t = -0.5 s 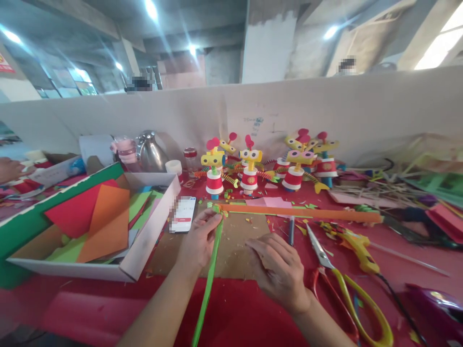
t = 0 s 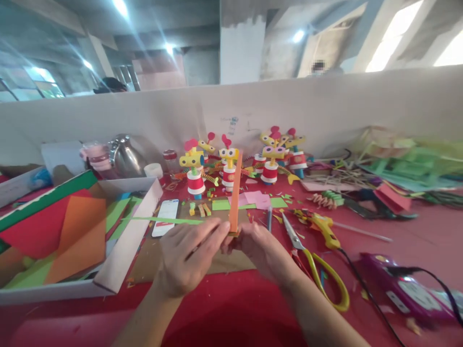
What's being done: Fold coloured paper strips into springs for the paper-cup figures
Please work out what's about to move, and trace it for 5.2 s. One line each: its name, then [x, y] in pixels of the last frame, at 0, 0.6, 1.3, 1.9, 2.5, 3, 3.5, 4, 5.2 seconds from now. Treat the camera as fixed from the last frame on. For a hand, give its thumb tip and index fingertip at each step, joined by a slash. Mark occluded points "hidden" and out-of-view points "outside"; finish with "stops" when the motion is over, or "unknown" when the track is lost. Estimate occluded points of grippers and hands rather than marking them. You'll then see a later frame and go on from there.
green paper strip: [174, 221] [185, 203] [171, 219] [181, 227] [187, 226] [176, 228] [169, 222] [170, 221] [173, 217]
orange paper strip: [236, 193] [258, 186] [242, 170] [196, 169] [182, 175] [202, 172] [228, 172] [234, 176] [239, 174]
left hand: [212, 238]/[228, 227] [207, 234]/[215, 220] [228, 233]/[228, 226] [218, 228]/[213, 221] [215, 227]/[210, 221] [218, 226]/[214, 223] [220, 227]/[220, 224] [223, 230]/[222, 226] [222, 233]/[221, 223]
right hand: [252, 224]/[229, 242] [231, 227]/[230, 236] [226, 228]/[226, 235] [224, 233]/[220, 223] [224, 234]/[219, 226] [226, 231]/[221, 226] [225, 231]/[223, 230] stops

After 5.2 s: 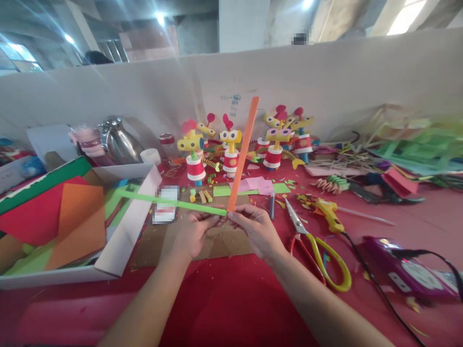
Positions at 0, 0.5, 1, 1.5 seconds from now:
green paper strip: [172, 202] [156, 260] [303, 266] [294, 205]
orange paper strip: [243, 155] [230, 158] [220, 155] [202, 165]
right hand: [230, 213]/[229, 213] [227, 216]/[226, 218] [225, 219]/[219, 219] [226, 215]/[224, 213]

